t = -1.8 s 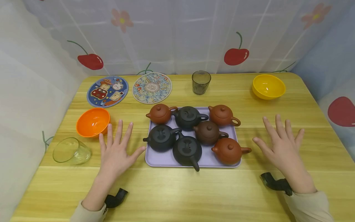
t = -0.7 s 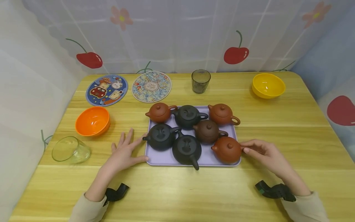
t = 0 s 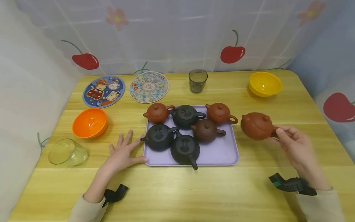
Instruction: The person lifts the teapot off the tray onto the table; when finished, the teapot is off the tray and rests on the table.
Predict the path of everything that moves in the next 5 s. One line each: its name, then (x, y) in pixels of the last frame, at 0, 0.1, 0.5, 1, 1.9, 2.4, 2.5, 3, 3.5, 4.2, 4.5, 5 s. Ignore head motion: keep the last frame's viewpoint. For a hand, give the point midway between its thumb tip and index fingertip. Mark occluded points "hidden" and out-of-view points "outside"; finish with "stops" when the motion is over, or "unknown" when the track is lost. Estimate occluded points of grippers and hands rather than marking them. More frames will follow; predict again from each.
large red clay teapot: (257, 126) (269, 120) (295, 117) (296, 120) stops
medium red clay teapot: (219, 113) (219, 113) (219, 113) (219, 113) (219, 113) (219, 113) (219, 113) (220, 114) (227, 113) (264, 115) (265, 118) (267, 118)
right hand: (277, 131) (288, 127) (311, 125) (312, 128) (275, 107) (232, 117) (232, 117) (234, 116) (244, 113) (279, 121) (281, 123) (283, 126)

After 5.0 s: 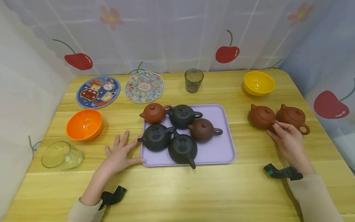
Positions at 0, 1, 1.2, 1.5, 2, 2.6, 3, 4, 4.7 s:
dark brown clay teapot: (202, 129) (202, 129) (202, 129) (202, 129) (206, 128) (237, 115) (240, 115) stops
right hand: (277, 124) (217, 128) (216, 130) (216, 131) (222, 131) (251, 123) (253, 124) (259, 121) (198, 113)

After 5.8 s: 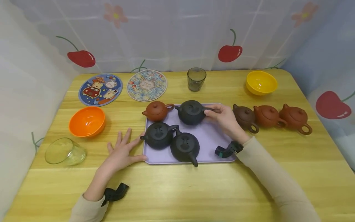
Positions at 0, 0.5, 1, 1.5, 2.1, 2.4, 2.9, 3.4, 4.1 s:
black clay teapot: (191, 112) (244, 113) (310, 137) (321, 154) stops
black clay teapot: (185, 147) (185, 147) (185, 147) (185, 147) (185, 147) (185, 147) (185, 147) (185, 146) (194, 143)
right hand: (206, 110) (265, 116) (334, 147) (342, 164) (343, 165) (339, 156) (224, 142) (197, 149) (212, 142)

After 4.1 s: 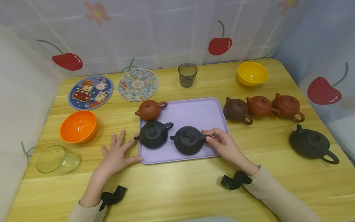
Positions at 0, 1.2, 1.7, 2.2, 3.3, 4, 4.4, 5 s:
black clay teapot: (189, 140) (267, 135) (276, 141) stops
black clay teapot: (153, 134) (153, 134) (153, 134) (153, 134) (153, 134) (153, 134) (162, 133) (219, 123)
right hand: (206, 138) (290, 142) (298, 151) (298, 150) (182, 126) (165, 128) (174, 126) (237, 124)

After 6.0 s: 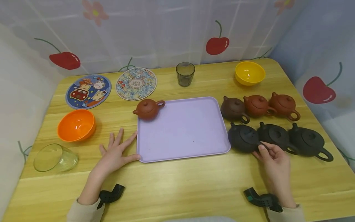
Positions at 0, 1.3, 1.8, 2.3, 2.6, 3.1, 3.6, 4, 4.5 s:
small red clay teapot: (147, 109) (147, 109) (147, 109) (147, 109) (147, 109) (147, 109) (147, 109) (153, 107) (181, 97)
right hand: (260, 144) (259, 143) (271, 139) (212, 120) (180, 109) (159, 103) (159, 105) (166, 102) (198, 95)

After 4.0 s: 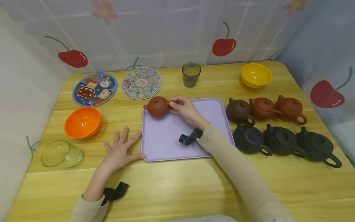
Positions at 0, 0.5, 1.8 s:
small red clay teapot: (158, 107) (187, 98) hidden
right hand: (171, 103) (204, 96) unknown

